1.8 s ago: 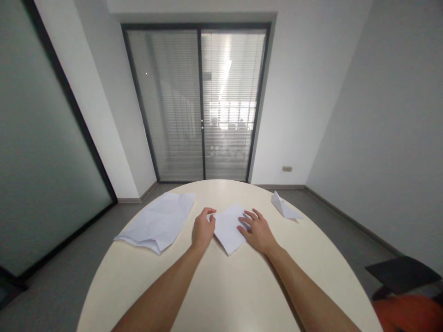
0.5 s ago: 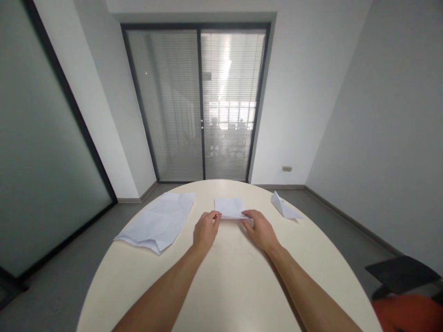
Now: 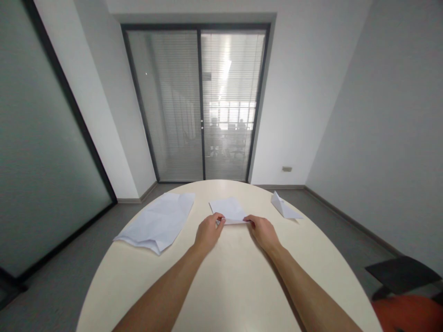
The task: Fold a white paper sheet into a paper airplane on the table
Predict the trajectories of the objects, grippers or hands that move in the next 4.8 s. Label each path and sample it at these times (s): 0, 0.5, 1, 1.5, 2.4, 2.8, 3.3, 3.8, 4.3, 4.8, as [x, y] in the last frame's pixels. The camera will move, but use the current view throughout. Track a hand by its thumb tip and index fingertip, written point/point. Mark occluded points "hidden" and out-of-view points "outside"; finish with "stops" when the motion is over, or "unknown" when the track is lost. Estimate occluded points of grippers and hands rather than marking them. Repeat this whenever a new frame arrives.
folded white paper sheet: [228, 212] [227, 214] [227, 217] [227, 218] [228, 219] stops
left hand: [223, 220]/[225, 220] [223, 229]/[228, 225] [225, 225]/[227, 220] [228, 230]/[232, 230] [236, 241]/[239, 234] [234, 243]/[238, 233] [234, 251]/[241, 242] [237, 246]/[239, 244] [239, 244]/[240, 241] [240, 241]/[237, 237]
right hand: [252, 224]/[243, 221] [237, 231]/[233, 225] [243, 224]/[240, 223] stops

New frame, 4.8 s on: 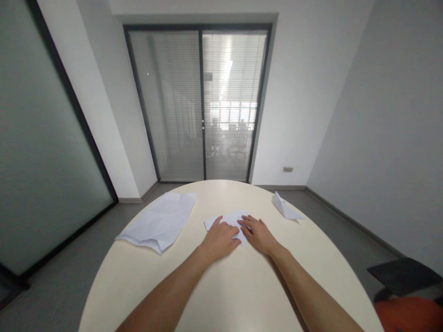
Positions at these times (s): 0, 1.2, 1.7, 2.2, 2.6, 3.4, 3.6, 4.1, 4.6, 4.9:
left hand: [241, 241]/[238, 238] [230, 231]/[228, 220] [229, 231]/[222, 217] [226, 229]/[224, 222] [227, 232]/[225, 226] [230, 234]/[231, 223] [228, 230]/[229, 222] [232, 235]/[229, 220] [230, 233]/[232, 224] [231, 238]/[234, 228]
right hand: [242, 228]/[237, 223] [235, 234]/[228, 226] [237, 233]/[238, 220] [245, 226]/[249, 216] [241, 230]/[245, 216] [239, 229]/[237, 220] [237, 232]/[232, 222] [237, 232]/[235, 221] [244, 225]/[242, 221] [244, 226]/[242, 219]

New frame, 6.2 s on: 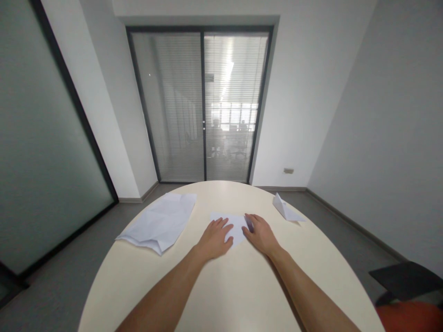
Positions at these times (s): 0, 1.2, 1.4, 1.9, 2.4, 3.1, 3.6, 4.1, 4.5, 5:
left hand: [231, 238]/[233, 226] [229, 234]/[228, 229] [229, 233]/[230, 227] [229, 233]/[233, 218] [230, 233]/[234, 227] [231, 236]/[234, 224] [232, 236]/[228, 220] [231, 236]/[231, 222] [232, 235]/[230, 222] [226, 230]/[230, 222]
right hand: [245, 227]/[244, 215] [250, 226]/[247, 218] [249, 226]/[245, 221] [243, 229]/[239, 228] [240, 229]/[237, 230] [236, 234]/[229, 226] [234, 234]/[239, 220] [234, 236]/[231, 223] [233, 236]/[234, 222] [233, 235]/[234, 221]

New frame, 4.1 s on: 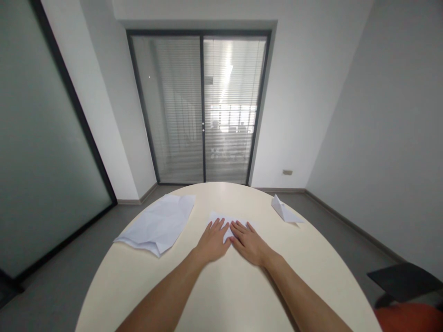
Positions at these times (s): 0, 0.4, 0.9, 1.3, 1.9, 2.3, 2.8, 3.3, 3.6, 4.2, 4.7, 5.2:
folded white paper sheet: [230, 227] [230, 227] [228, 225] [229, 225] [229, 225] [228, 225] [228, 223] [228, 223] [228, 223] [229, 220] [234, 218] [234, 222]
left hand: [229, 238]/[229, 223] [229, 237]/[228, 223] [224, 231]/[228, 224] [228, 235]/[227, 224] [230, 237]/[228, 224] [230, 235]/[228, 224] [229, 233]/[227, 223] [230, 233]/[228, 225] [230, 231]/[228, 225] [223, 230]/[223, 224] [219, 220]/[221, 219] [217, 221]/[218, 214]
right hand: [231, 237]/[229, 225] [230, 237]/[232, 224] [231, 237]/[232, 223] [231, 237]/[232, 223] [233, 236]/[233, 223] [233, 238]/[232, 223] [234, 238]/[229, 226] [237, 232]/[231, 228] [237, 231]/[231, 227] [244, 224]/[239, 223] [249, 216]/[248, 216] [252, 218]/[254, 208]

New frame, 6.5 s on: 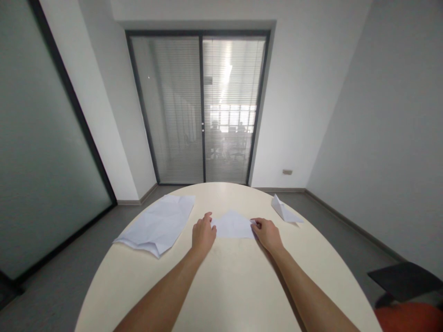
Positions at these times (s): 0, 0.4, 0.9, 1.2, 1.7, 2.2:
left hand: [213, 227]/[212, 215] [213, 227]/[213, 215] [213, 227]/[216, 216] [213, 227]/[215, 216] [215, 226]/[216, 222] [231, 237]/[229, 222]
right hand: [255, 225]/[251, 222] [254, 224]/[250, 223] [245, 229]/[249, 226] [247, 228]/[247, 224] [247, 228]/[246, 223] [243, 230]/[247, 219]

